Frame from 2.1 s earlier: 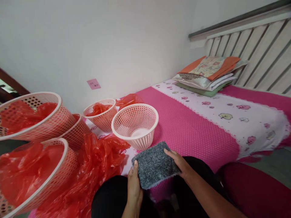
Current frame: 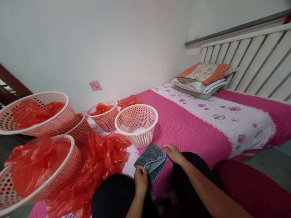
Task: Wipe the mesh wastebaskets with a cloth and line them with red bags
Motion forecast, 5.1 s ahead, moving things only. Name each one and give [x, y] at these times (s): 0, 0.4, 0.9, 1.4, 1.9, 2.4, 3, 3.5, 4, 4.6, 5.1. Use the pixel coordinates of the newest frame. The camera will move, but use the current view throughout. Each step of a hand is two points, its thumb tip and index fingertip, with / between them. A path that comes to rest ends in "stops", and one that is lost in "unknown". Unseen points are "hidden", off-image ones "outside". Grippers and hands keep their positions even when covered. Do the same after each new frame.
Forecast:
left hand: [148, 167]/[145, 171] [149, 179]/[153, 177] [153, 176]/[151, 180] [141, 167]/[138, 171] [139, 167]/[140, 172] [139, 166]/[140, 170] [140, 167]/[136, 168] [147, 164]/[143, 162] [139, 160]/[142, 161] [143, 169]/[139, 169] [149, 162]/[150, 160]
right hand: [163, 150]/[162, 149] [159, 153]/[160, 152] [158, 154]/[161, 153] [161, 155]/[164, 153] [156, 151]/[159, 152] [155, 148]/[155, 147] [156, 154]/[158, 152] [155, 156]/[151, 150] [149, 171]/[147, 158] [147, 169]/[143, 166] [159, 162]/[156, 158]

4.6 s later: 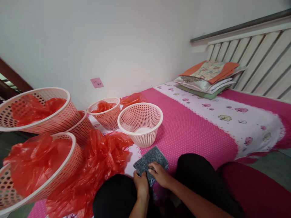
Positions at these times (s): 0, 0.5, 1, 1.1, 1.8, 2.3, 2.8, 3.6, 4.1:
gray cleaning cloth: [151, 163] [157, 160] [159, 158] [159, 159] [153, 169] [157, 170] [155, 162] [156, 157] [156, 168]
left hand: [146, 169]/[142, 169] [153, 163]/[153, 160] [154, 152]/[155, 155] [154, 151]/[156, 153] [144, 155]/[150, 155] [145, 159]/[146, 156] [147, 159]/[148, 158] [146, 160]/[147, 156] [151, 163]/[152, 158]
right hand: [150, 169]/[146, 166] [163, 162]/[160, 158] [159, 154]/[159, 154] [159, 154]/[159, 156] [157, 157]/[151, 160] [158, 156]/[154, 161] [158, 159]/[155, 159] [162, 152]/[157, 154] [159, 161]/[153, 160]

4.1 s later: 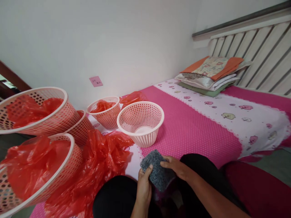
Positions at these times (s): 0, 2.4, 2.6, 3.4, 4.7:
gray cleaning cloth: [157, 170] [183, 142] [185, 141] [153, 134] [141, 139]
empty pink mesh wastebasket: [141, 124] hidden [149, 134] [152, 138] [154, 139]
right hand: [161, 162]/[154, 161] [180, 136]/[179, 134] [180, 136]/[179, 134] [160, 138]/[156, 132] [139, 142]/[141, 143]

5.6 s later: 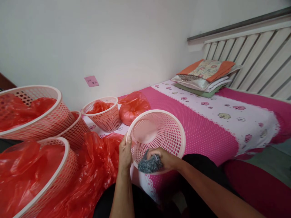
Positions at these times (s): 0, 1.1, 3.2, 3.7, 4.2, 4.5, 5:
gray cleaning cloth: hidden [160, 168] [141, 141] [140, 152] [153, 155] [162, 157] [154, 164]

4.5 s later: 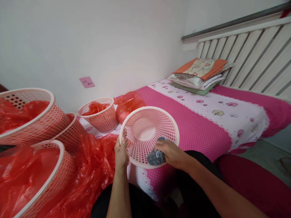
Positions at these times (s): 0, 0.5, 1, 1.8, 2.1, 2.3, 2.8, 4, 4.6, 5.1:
gray cleaning cloth: [157, 155] [150, 162] [144, 159] [141, 142] [141, 138] [140, 136] [141, 139] [142, 153] [157, 159] [145, 130]
empty pink mesh wastebasket: [149, 136] [150, 136] [150, 133] [154, 140] [155, 140] [155, 139] [155, 139] [153, 139] [153, 140] [156, 141]
left hand: [123, 135]/[124, 129] [124, 136]/[125, 130] [132, 138]/[126, 130] [129, 137]/[130, 131] [131, 137]/[132, 131] [130, 137]/[131, 130] [130, 137]/[131, 131] [128, 137]/[129, 131] [133, 141]/[130, 132] [129, 138]/[132, 131]
right hand: [164, 153]/[157, 155] [153, 168]/[151, 162] [148, 164]/[145, 161] unknown

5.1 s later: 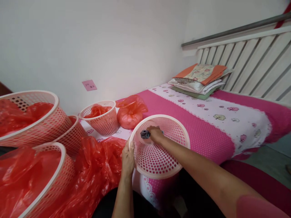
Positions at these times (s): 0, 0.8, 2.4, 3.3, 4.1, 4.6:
gray cleaning cloth: [146, 134] [148, 146] [191, 144] [186, 147] [184, 147] [183, 146]
empty pink mesh wastebasket: [158, 145] [159, 145] [147, 142] [152, 141] [147, 145] [146, 145]
left hand: [132, 141]/[134, 135] [134, 141]/[136, 134] [118, 141]/[122, 137] [126, 141]/[128, 137] [119, 146]/[123, 142] [118, 150]/[124, 146]
right hand: [149, 136]/[147, 135] [146, 146]/[147, 145] [191, 142]/[191, 138] [182, 142]/[179, 141] stops

